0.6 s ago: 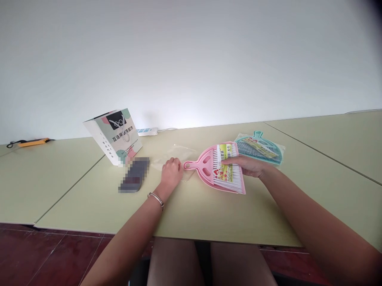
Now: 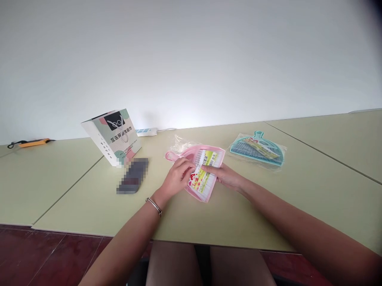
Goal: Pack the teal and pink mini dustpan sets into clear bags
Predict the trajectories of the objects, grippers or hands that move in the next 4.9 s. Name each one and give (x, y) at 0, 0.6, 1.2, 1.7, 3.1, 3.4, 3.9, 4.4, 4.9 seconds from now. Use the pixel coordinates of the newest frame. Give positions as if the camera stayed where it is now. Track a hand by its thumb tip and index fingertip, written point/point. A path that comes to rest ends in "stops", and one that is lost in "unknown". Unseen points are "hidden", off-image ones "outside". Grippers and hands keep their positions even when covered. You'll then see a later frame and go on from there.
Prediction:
pink mini dustpan and brush set: (199, 168) (201, 158) (195, 160) (197, 160) (191, 156) (186, 155) (192, 150) (197, 153) (196, 152)
yellow printed paper label: (203, 176) (204, 167) (196, 161) (196, 162) (197, 166) (197, 164) (218, 146) (233, 155) (233, 155)
left hand: (193, 169)/(196, 170) (197, 166)/(190, 151) (188, 167)/(189, 163) (187, 168)/(189, 163) (177, 155)/(174, 150) (176, 153)/(171, 157) (184, 160)/(186, 167) (187, 164)/(188, 165) (185, 162)/(188, 165)
right hand: (201, 166)/(198, 162) (204, 159)/(202, 155) (209, 160)/(205, 157) (210, 160)/(210, 160) (210, 157)/(213, 160) (202, 162)/(199, 164) (218, 155)/(208, 152) (210, 157)/(211, 153) (209, 158)/(207, 153)

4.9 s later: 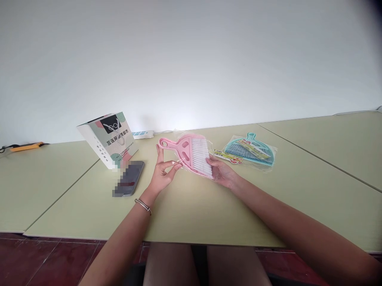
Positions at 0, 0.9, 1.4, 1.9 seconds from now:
pink mini dustpan and brush set: (192, 154) (187, 159) (191, 161) (191, 164)
left hand: (181, 164)/(184, 167) (162, 153)/(165, 159) (172, 156)/(165, 144) (162, 151)/(161, 145)

